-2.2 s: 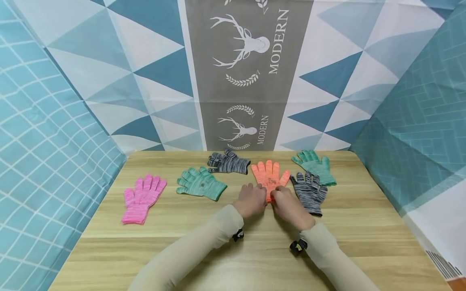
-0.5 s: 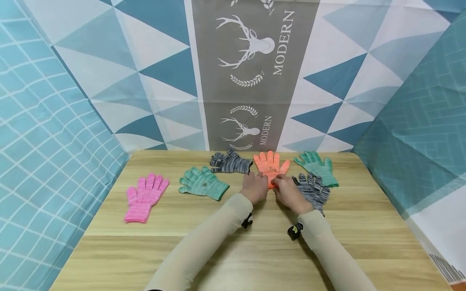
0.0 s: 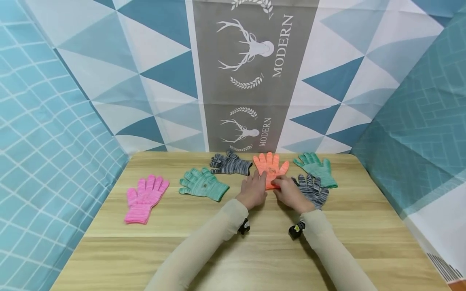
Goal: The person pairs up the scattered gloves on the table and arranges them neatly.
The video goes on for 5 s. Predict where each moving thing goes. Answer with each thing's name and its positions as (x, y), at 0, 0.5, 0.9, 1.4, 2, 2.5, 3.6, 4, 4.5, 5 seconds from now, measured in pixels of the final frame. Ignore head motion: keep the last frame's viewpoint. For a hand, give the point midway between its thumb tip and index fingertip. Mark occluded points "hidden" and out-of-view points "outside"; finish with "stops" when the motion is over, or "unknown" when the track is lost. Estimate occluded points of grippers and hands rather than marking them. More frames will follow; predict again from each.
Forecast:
gray striped knit glove: (232, 164) (232, 164) (232, 164) (232, 164) (232, 164) (235, 165) (238, 166) (239, 167) (240, 171) (243, 199)
left hand: (263, 182) (253, 191) (237, 197) (222, 198) (218, 179) (225, 167) (230, 163) (233, 165) (234, 166) (239, 191)
right hand: (268, 188) (276, 191) (295, 194) (307, 199) (316, 195) (317, 189) (318, 192) (320, 193) (320, 195) (313, 198)

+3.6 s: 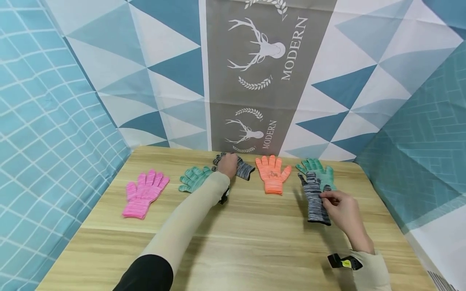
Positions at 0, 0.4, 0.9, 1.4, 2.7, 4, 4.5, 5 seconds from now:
gray striped knit glove: (240, 167) (241, 169) (242, 173) (244, 201) (244, 241) hidden hidden hidden
gray striped knit glove: (315, 199) (318, 199) (318, 201) (311, 205) (283, 215) (239, 237) stops
left hand: (232, 164) (235, 165) (237, 167) (241, 193) (243, 247) (218, 237) stops
right hand: (321, 199) (323, 200) (323, 202) (315, 205) (287, 213) (239, 237) (237, 238) (244, 238)

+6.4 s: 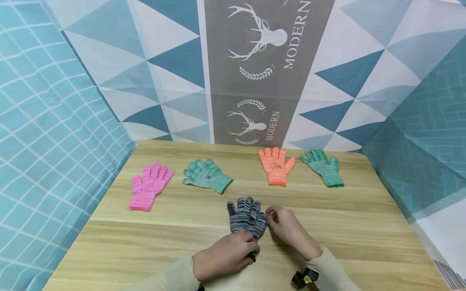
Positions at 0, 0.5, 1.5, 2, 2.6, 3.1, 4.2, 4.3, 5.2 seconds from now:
left hand: (251, 261) (251, 263) (253, 263) (252, 263) (251, 264) (251, 264) (251, 265) (252, 264) (239, 233)
right hand: (264, 219) (255, 215) (255, 211) (248, 204) (250, 203) (248, 202) (239, 201) (240, 199) (238, 212)

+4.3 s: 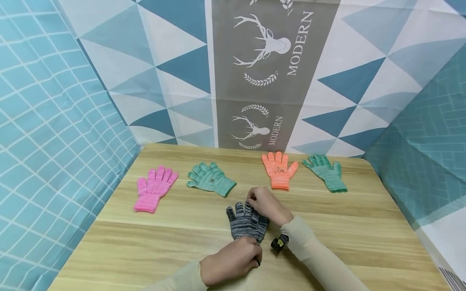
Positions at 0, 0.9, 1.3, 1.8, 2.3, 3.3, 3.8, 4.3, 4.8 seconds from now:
left hand: (255, 267) (242, 236) (239, 233) (242, 238) (238, 235) (235, 234) (233, 234) (237, 229) (242, 231)
right hand: (243, 201) (242, 215) (245, 234) (243, 222) (241, 230) (240, 241) (237, 240) (240, 235) (238, 235)

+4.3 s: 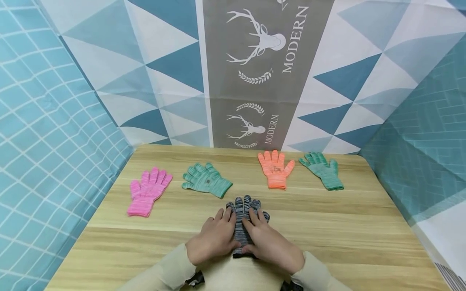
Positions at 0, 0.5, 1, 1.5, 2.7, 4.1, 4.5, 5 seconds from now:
gray striped knit glove: (243, 226) (244, 224) (245, 217) (246, 208) (242, 186) (239, 166) stops
green knit glove: (207, 180) (207, 180) (207, 180) (207, 180) (202, 179) (224, 221) (228, 225) (236, 229)
left hand: (234, 231) (239, 233) (240, 227) (241, 217) (216, 202) (225, 259) (229, 245) (236, 249)
right hand: (237, 238) (235, 237) (237, 229) (238, 219) (234, 195) (234, 172) (258, 169) (236, 224)

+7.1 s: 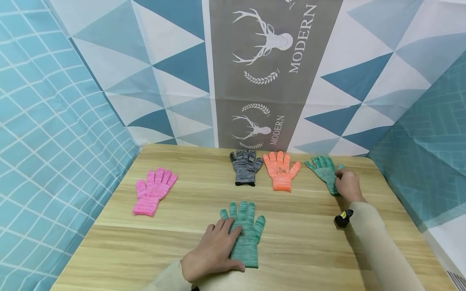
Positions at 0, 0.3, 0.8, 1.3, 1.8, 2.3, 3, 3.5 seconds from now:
green knit glove: (327, 174) (323, 181) (321, 185) (315, 195) (287, 202) (255, 218) (244, 232) (245, 234)
left hand: (241, 250) (242, 250) (242, 249) (231, 242) stops
right hand: (334, 176) (329, 179) (324, 182) (321, 189) (289, 198) (257, 215) (254, 216) (255, 226)

